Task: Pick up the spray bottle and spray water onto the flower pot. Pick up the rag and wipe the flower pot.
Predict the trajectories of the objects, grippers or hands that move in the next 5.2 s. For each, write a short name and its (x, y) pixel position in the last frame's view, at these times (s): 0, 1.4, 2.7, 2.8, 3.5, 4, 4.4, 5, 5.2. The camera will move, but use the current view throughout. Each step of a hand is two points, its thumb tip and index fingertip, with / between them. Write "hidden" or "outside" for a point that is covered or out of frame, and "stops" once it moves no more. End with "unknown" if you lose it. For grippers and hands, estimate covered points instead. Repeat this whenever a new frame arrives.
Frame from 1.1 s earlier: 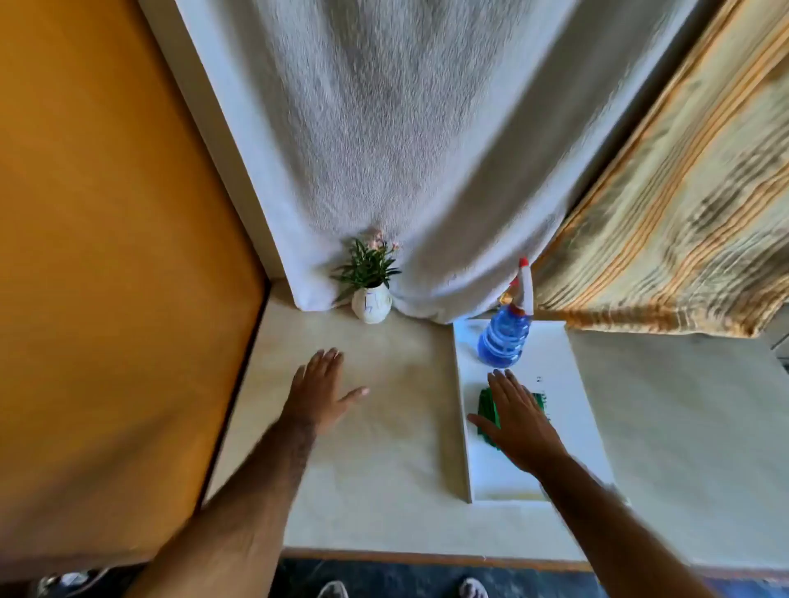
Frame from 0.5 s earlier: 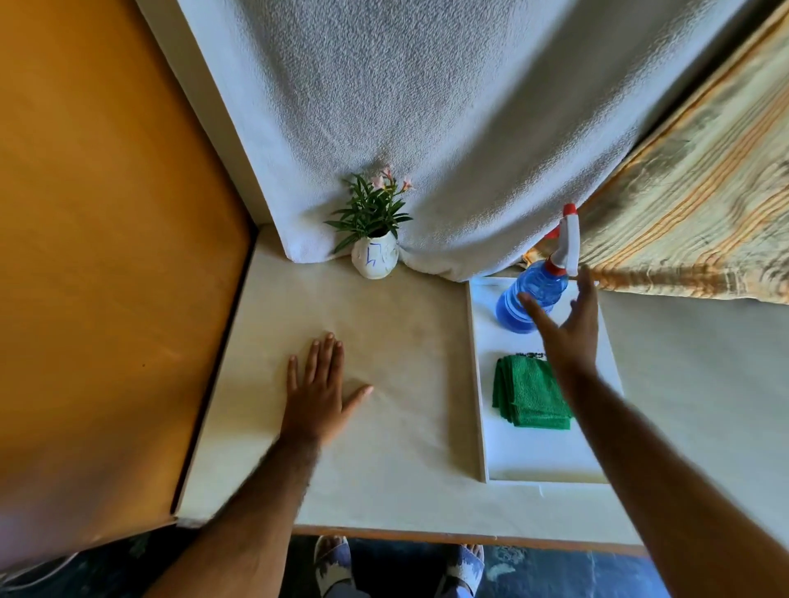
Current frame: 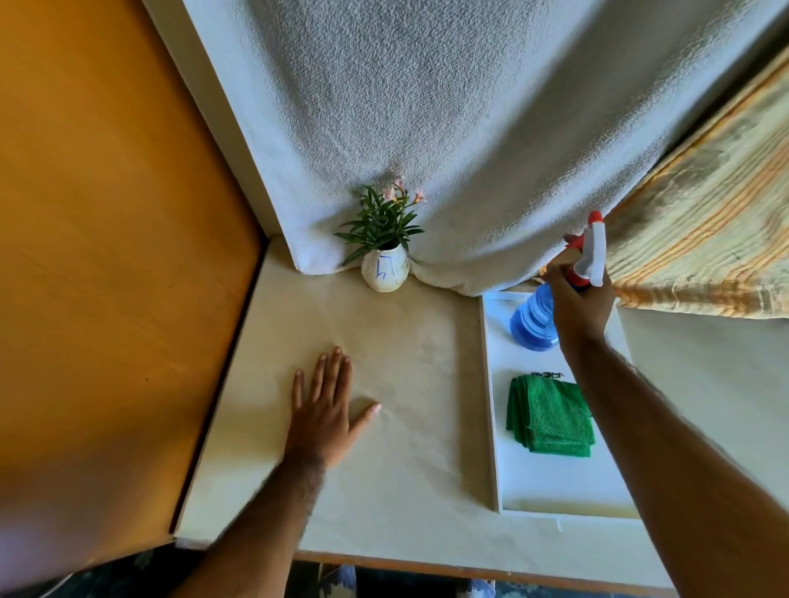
blue spray bottle: (555, 296) (436, 347) (556, 299) stops
folded green rag: (550, 414) (550, 414) (550, 414) (550, 414) (512, 392) (364, 285) (363, 288) (362, 282) (360, 294)
right hand: (552, 272)/(558, 267) (417, 302)/(415, 299) (537, 332)/(582, 311) (531, 396)/(568, 364) (534, 423)/(515, 376) (384, 291)/(364, 276) (380, 295)/(360, 282) (381, 284)/(357, 274) (384, 298)/(357, 284)

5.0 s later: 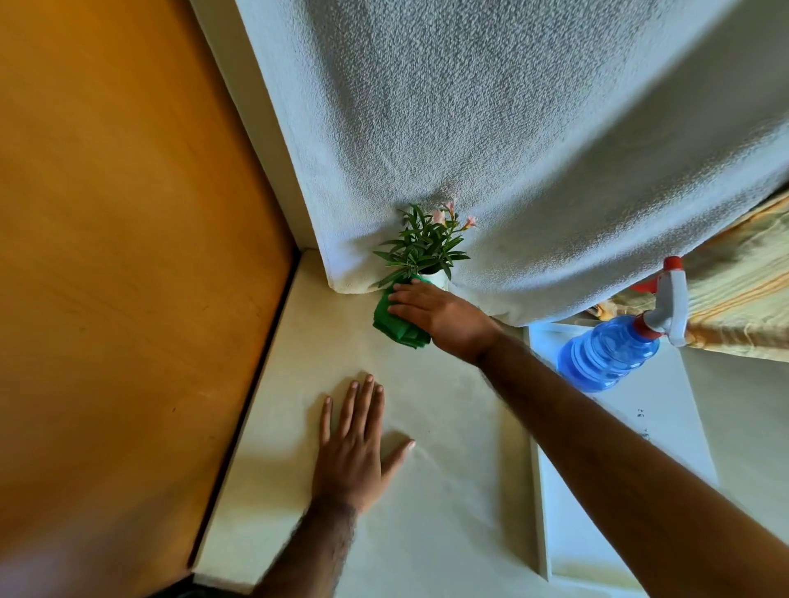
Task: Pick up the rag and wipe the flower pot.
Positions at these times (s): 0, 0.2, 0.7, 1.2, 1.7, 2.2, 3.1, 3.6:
folded green rag: (403, 313) (400, 325) (423, 323) (432, 314) (423, 314) (429, 340) (403, 347) (407, 342)
right hand: (422, 315)/(396, 302) (424, 329)/(396, 312) (440, 331)/(420, 313) (451, 326)/(431, 302) (440, 321)/(421, 301) (452, 352)/(424, 327) (439, 346)/(399, 326) (437, 351)/(401, 331)

